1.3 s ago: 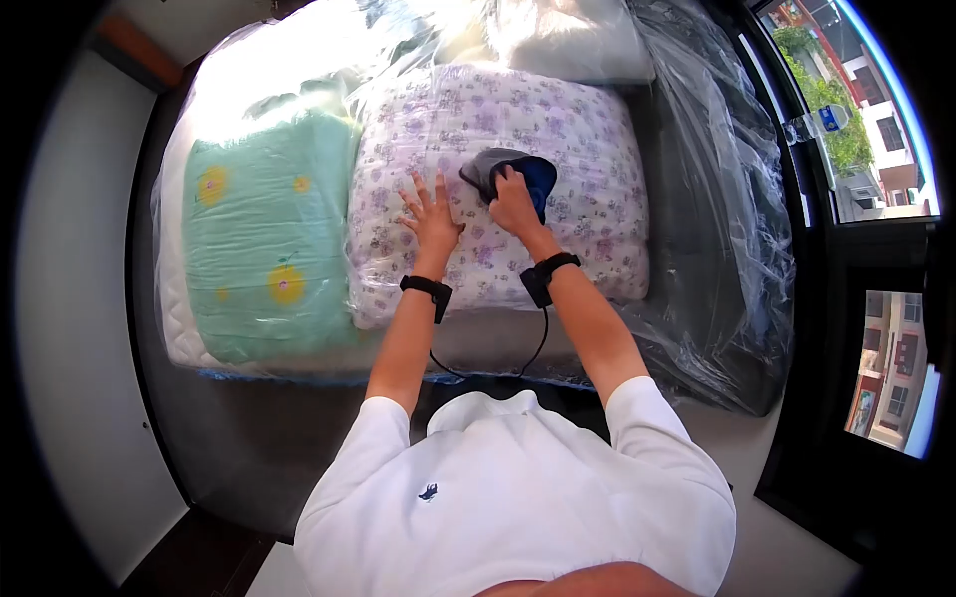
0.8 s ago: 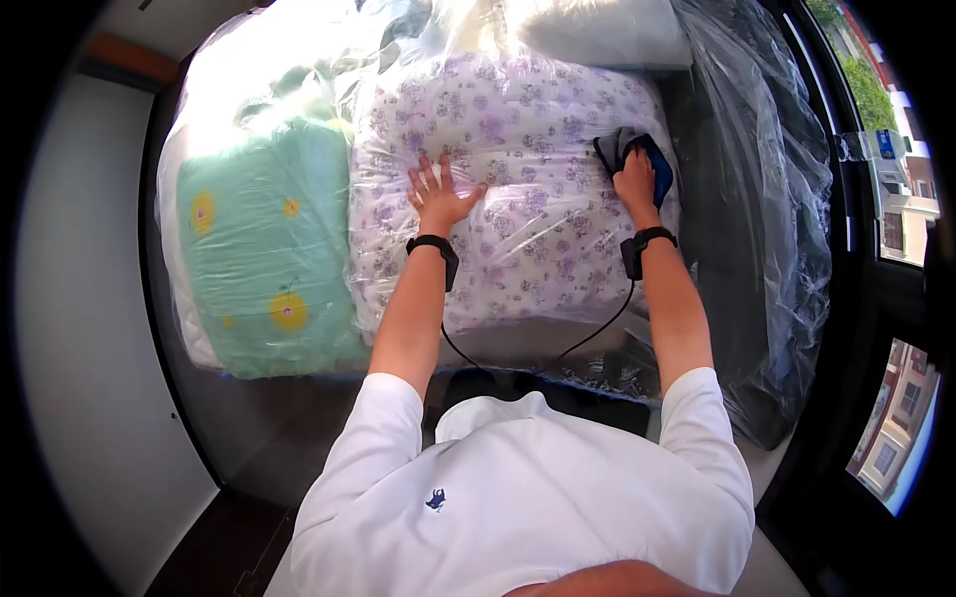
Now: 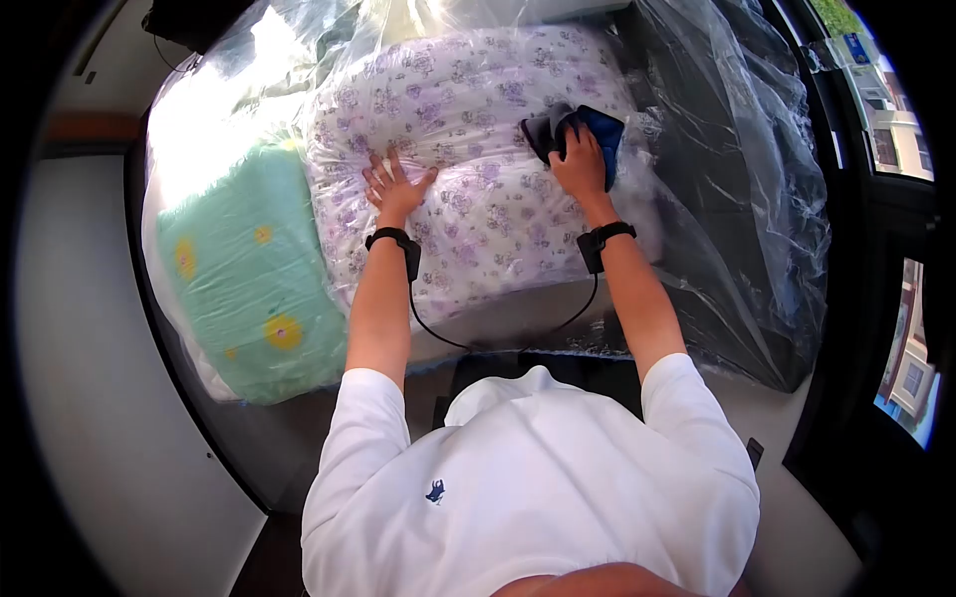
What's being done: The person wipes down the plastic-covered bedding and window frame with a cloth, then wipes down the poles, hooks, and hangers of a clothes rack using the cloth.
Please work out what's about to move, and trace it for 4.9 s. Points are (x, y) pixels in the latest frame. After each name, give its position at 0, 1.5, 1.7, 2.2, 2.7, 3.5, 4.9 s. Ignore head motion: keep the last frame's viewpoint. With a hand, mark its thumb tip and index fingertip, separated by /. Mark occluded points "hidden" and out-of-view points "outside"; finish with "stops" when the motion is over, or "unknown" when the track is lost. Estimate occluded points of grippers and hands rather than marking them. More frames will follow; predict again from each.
blue and gray cloth: (577, 137) (413, 297) (379, 317) (302, 337) (301, 341) (256, 384) (263, 349)
left hand: (438, 170)/(391, 144) (397, 316)/(394, 294) (366, 336)/(361, 314) (294, 361)/(283, 349) (297, 361)/(284, 352) (238, 398)/(222, 386) (237, 370)/(233, 351)
right hand: (557, 146)/(566, 120) (407, 289)/(431, 255) (370, 313)/(388, 282) (310, 339)/(312, 315) (314, 347)/(319, 318) (255, 382)/(253, 360) (254, 347)/(255, 324)

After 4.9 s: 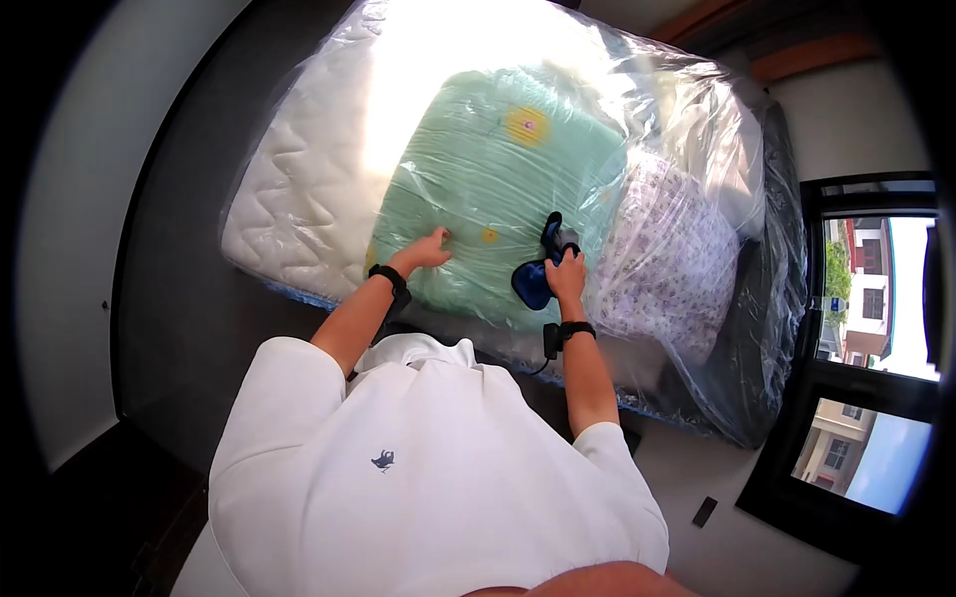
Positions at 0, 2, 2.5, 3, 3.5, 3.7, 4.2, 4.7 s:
blue and gray cloth: (544, 266) hidden hidden (492, 209) (485, 230) (484, 242) (424, 188) (476, 190)

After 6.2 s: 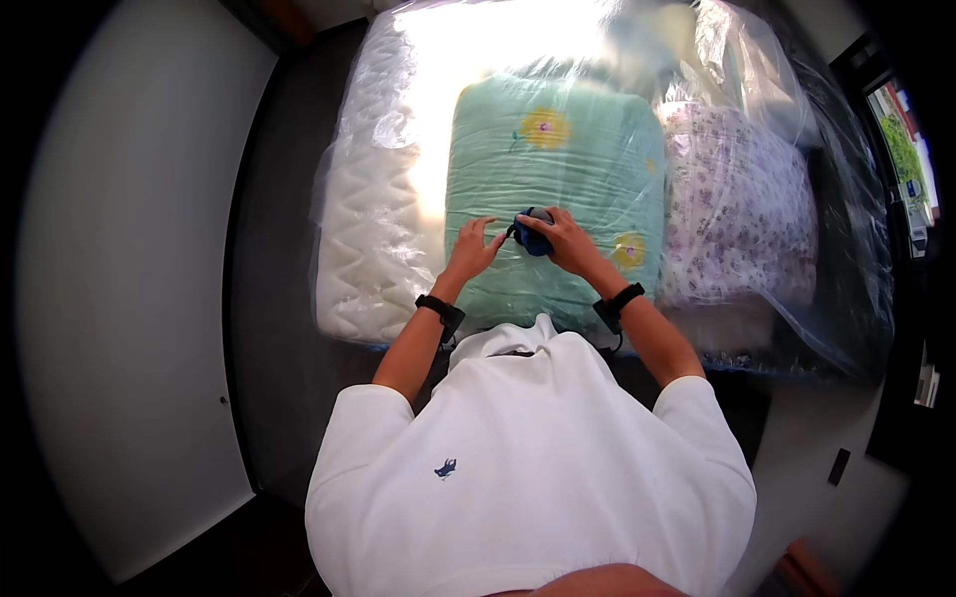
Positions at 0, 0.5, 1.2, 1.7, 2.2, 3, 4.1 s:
blue and gray cloth: (533, 231) (618, 250) (608, 257) (524, 283) (491, 285) (464, 293) (580, 282)
left hand: (502, 239)/(489, 218) (502, 264)/(462, 231) (492, 278)/(457, 243) (524, 295)/(520, 241) (457, 294)/(461, 268) (443, 300)/(440, 280) (483, 276)/(498, 236)
right hand: (551, 243)/(521, 219) (637, 265)/(625, 233) (632, 286)/(614, 266) (534, 292)/(516, 250) (540, 290)/(549, 263) (536, 285)/(551, 250) (581, 288)/(585, 256)

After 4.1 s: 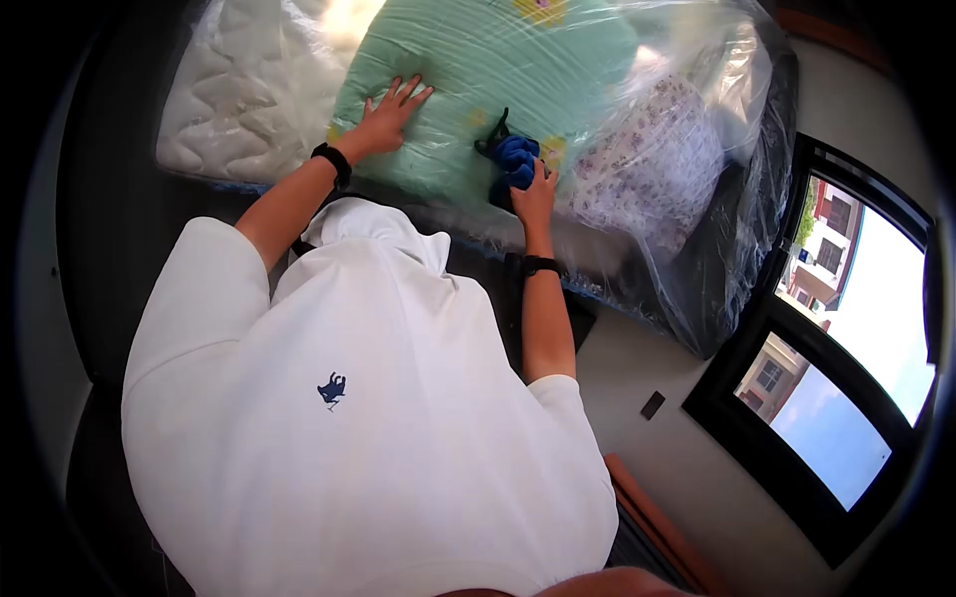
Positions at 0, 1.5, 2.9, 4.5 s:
blue and gray cloth: (512, 160) (456, 173) (323, 139) (492, 41)
left hand: (400, 109)/(443, 72) (400, 117)/(433, 74) (317, 145)/(321, 129) (458, 59)/(499, 31)
right hand: (510, 166)/(530, 136) (495, 183)/(489, 156) (438, 133)/(448, 126) (416, 88)/(439, 78)

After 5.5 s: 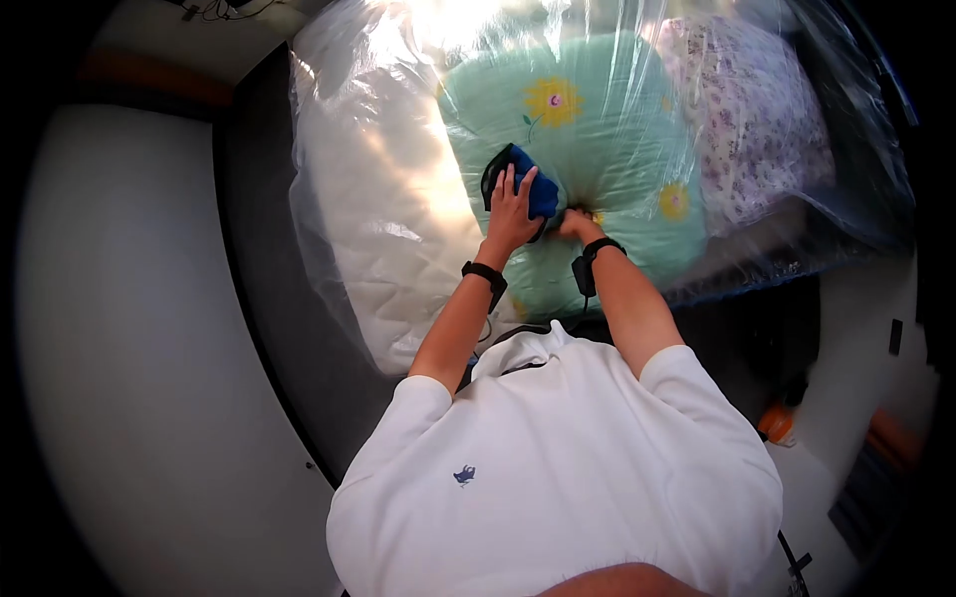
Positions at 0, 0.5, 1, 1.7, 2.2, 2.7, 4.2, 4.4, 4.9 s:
blue and gray cloth: (521, 184) (489, 228) (472, 196) (500, 288) (491, 258) (536, 269) (656, 203) (645, 211) (707, 246)
left hand: (540, 213)/(532, 167) (483, 218)/(476, 224) (460, 189)/(462, 187) (492, 272)/(513, 289) (480, 247)/(498, 250) (527, 280)/(511, 239) (557, 257)/(530, 215) (564, 257)/(523, 216) (564, 268)/(525, 224)
right hand: (544, 235)/(565, 209) (544, 236)/(565, 210) (543, 235)/(567, 212) (544, 236)/(568, 224) (498, 283)/(491, 248) (549, 278)/(527, 259) (639, 225)/(631, 200) (653, 217)/(647, 191) (707, 229)/(709, 205)

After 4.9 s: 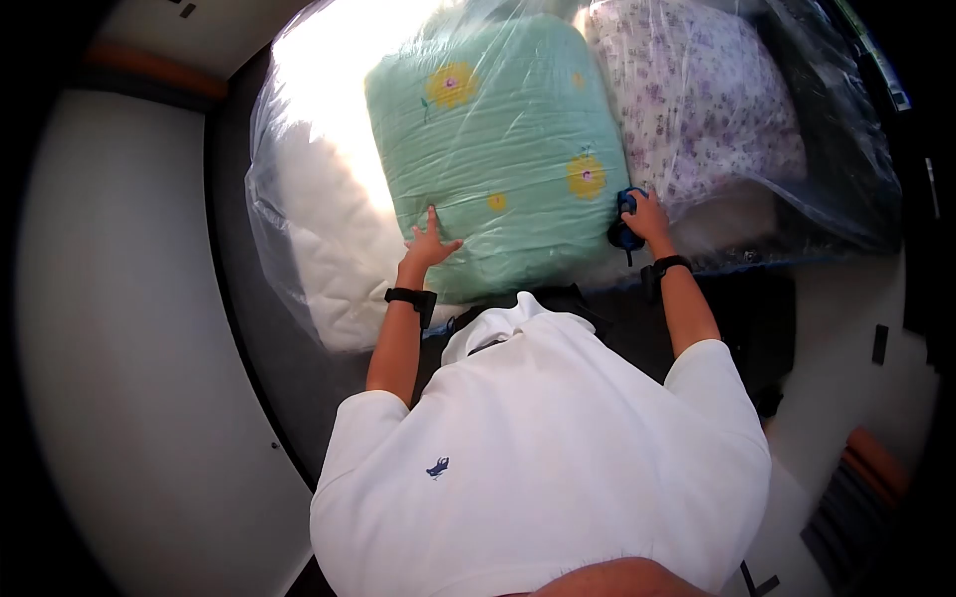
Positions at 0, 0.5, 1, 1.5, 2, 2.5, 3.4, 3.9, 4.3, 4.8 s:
blue and gray cloth: (626, 221) (583, 206) (515, 273) (452, 338) (482, 509) (494, 585) outside outside outside outside
left hand: (461, 241)/(427, 200) (486, 247)/(463, 196) (470, 273)/(465, 229) (455, 302)/(472, 286) (488, 514)/(504, 513) outside outside outside outside outside
right hand: (625, 202)/(629, 177) (586, 211)/(595, 182) (526, 252)/(549, 257) (464, 332)/(470, 320) (489, 517)/(503, 506) (500, 581)/(503, 585) outside outside outside outside

